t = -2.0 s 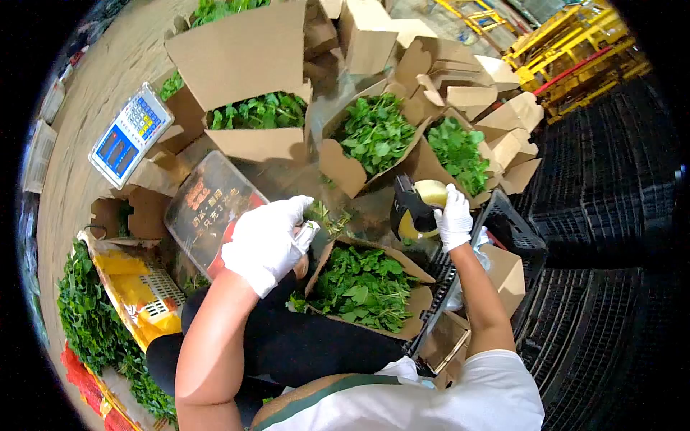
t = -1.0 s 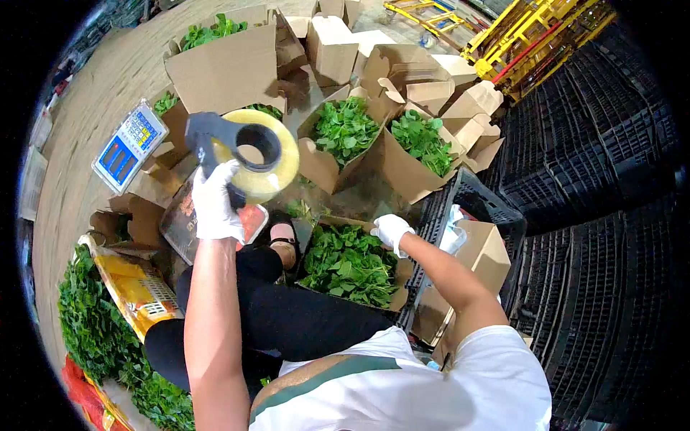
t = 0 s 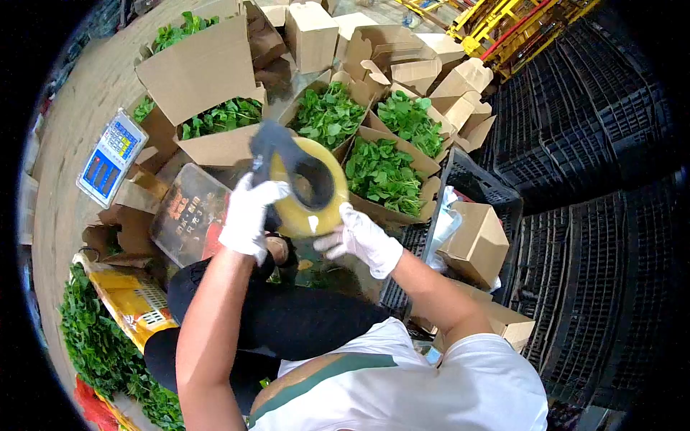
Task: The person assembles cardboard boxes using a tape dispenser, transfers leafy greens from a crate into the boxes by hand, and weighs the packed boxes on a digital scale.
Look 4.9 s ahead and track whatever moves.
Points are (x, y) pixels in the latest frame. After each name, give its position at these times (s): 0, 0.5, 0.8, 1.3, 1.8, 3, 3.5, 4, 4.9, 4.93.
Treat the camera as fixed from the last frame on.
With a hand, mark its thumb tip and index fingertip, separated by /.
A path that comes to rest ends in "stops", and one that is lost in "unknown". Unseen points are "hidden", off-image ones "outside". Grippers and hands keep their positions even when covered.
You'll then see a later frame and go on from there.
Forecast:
tape dispenser with yellowish tape roll: (302, 183) (370, 122) stops
open cardboard box with tabbed flaps: (467, 119) (467, 119) (467, 119) (467, 119) (467, 119) (465, 116) (495, 66) (197, 106) (141, 236) (142, 236)
left hand: (282, 186)/(275, 171) (325, 166)/(288, 141) (306, 159)/(285, 138) (301, 161)/(289, 142) (294, 171)/(288, 149) (99, 275)/(102, 272) (106, 255)/(108, 245) (118, 218)/(123, 195) (143, 286)/(139, 289) (143, 287)/(140, 289)
right hand: (343, 206)/(322, 214) (385, 136)/(375, 140) (383, 117)/(385, 123) (470, 175)/(477, 180) (464, 262)/(473, 227) (482, 134)/(483, 135) (547, 67)/(546, 57) outside (161, 218)/(132, 208) (164, 220)/(137, 209)

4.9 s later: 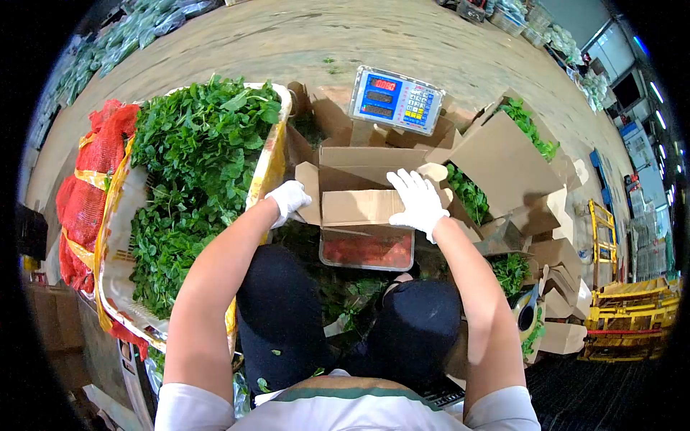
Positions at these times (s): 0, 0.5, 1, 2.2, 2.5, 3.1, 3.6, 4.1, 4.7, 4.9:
open cardboard box with tabbed flaps: (369, 190) (366, 204) (366, 207) (361, 199) stops
bunch of leafy greens: hidden hidden hidden hidden hidden hidden (193, 215) (211, 217) (206, 213) (206, 212)
left hand: (311, 204)/(307, 201) (310, 212)/(306, 211) (208, 203)/(208, 193) (169, 210)/(180, 216) (225, 212)/(238, 237) (240, 227)/(246, 214) (228, 252)/(225, 249) (249, 238)/(249, 234) (240, 238)/(249, 225) (239, 236)/(251, 220)
right hand: (397, 212)/(394, 177) (394, 251)/(389, 221) (384, 252)/(388, 223) (388, 243)/(381, 226) (386, 245)/(379, 227) (380, 245)/(371, 225) (385, 246)/(380, 231) (387, 249)/(382, 230) (386, 244)/(380, 228) (385, 240)/(378, 224)

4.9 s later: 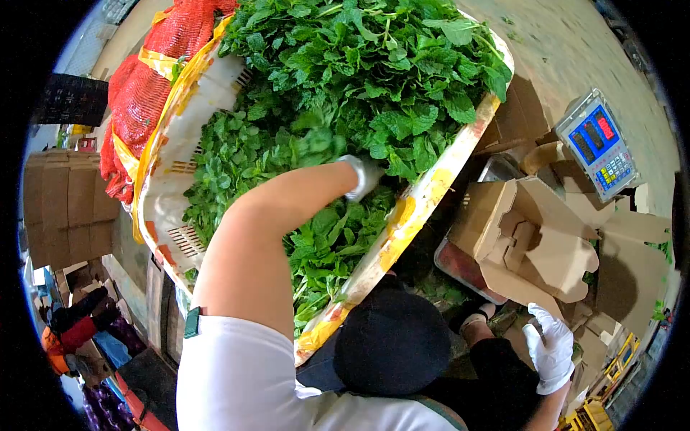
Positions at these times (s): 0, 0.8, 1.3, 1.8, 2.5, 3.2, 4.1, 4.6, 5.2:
bunch of leafy greens: (318, 143) (318, 143) (306, 158) (315, 149) (315, 153) (316, 159) (242, 87) (425, 62) (537, 241)
left hand: (354, 194)/(375, 176) (363, 192)/(386, 176) (357, 198)/(367, 194) (363, 192)/(364, 191) (361, 193)/(373, 180) (364, 203)/(365, 195) (214, 114)/(225, 77) outside (539, 269)/(543, 252)
right hand: (531, 328)/(537, 307) (527, 329)/(532, 312) (529, 331)/(536, 313) (532, 331)/(537, 310) (530, 324)/(535, 303) (530, 332)/(539, 311) (535, 365)/(548, 346) (528, 394)/(545, 374) (537, 400)/(551, 383)

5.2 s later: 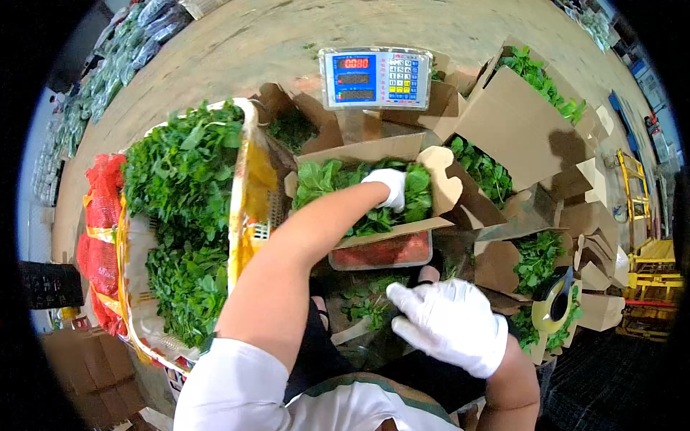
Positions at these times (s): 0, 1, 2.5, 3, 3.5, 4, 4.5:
left hand: (398, 210)/(396, 194) (224, 243)/(230, 242) (252, 263)/(254, 264) (260, 257)/(264, 249) (251, 259)/(258, 253) stops
right hand: (404, 320)/(406, 294) (369, 294)/(354, 266) (346, 279)/(345, 259) (340, 277)/(337, 258) (348, 275)/(346, 256) (354, 277)/(353, 258) (345, 273)/(341, 253)

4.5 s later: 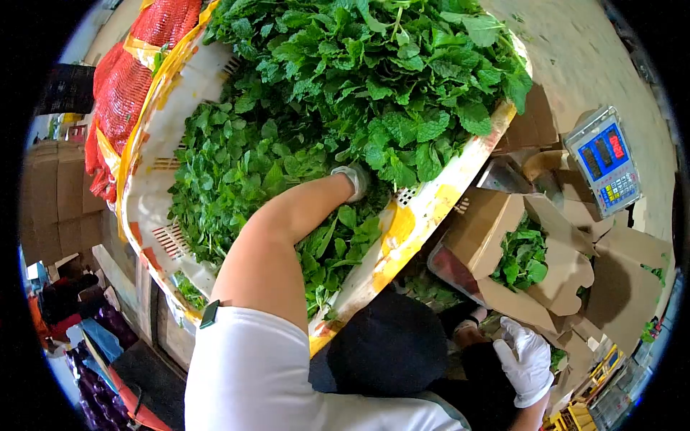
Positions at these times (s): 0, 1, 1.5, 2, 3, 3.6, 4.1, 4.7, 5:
bunch of leafy greens: (302, 167) (338, 179) (242, 91) (253, 89) (380, 310) (380, 298) (363, 371) (402, 275) hidden
left hand: (344, 197)/(348, 194) (342, 184)/(343, 171) (229, 136)/(215, 79) (226, 184)/(205, 72) (362, 359)/(392, 359) (387, 343)/(396, 319) (379, 373)/(423, 368) (362, 372)/(427, 279) unknown
right hand: (498, 345)/(507, 323) (512, 365)/(527, 345) (512, 391)/(527, 373) (509, 407)/(518, 387) outside outside/(465, 425) outside (452, 416)/(472, 386) (464, 408)/(486, 381)

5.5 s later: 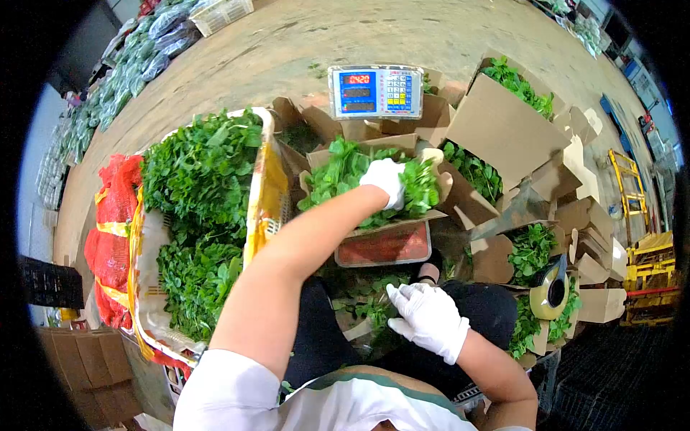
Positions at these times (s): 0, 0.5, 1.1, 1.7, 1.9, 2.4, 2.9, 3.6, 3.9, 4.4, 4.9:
bunch of leafy greens: (369, 183) (380, 189) (378, 188) (377, 201) (375, 190) (353, 192) stops
left hand: (396, 198)/(397, 178) (389, 198)/(396, 183) (350, 213)/(369, 179) (365, 220)/(362, 198) (358, 216)/(368, 195) (215, 236)/(226, 232) (264, 270)/(264, 270) (171, 225)/(169, 222) (194, 225)/(191, 234) (202, 237)/(198, 240) (198, 240)/(196, 240)
right hand: (394, 321)/(395, 287) (392, 327)/(392, 291) (406, 239)/(413, 194) (397, 208)/(415, 209) (400, 189)/(411, 185) (364, 245)/(367, 229) (349, 236)/(349, 227) (345, 235)/(339, 224) (346, 232)/(342, 221) (338, 231)/(335, 219) (336, 224)/(338, 214)

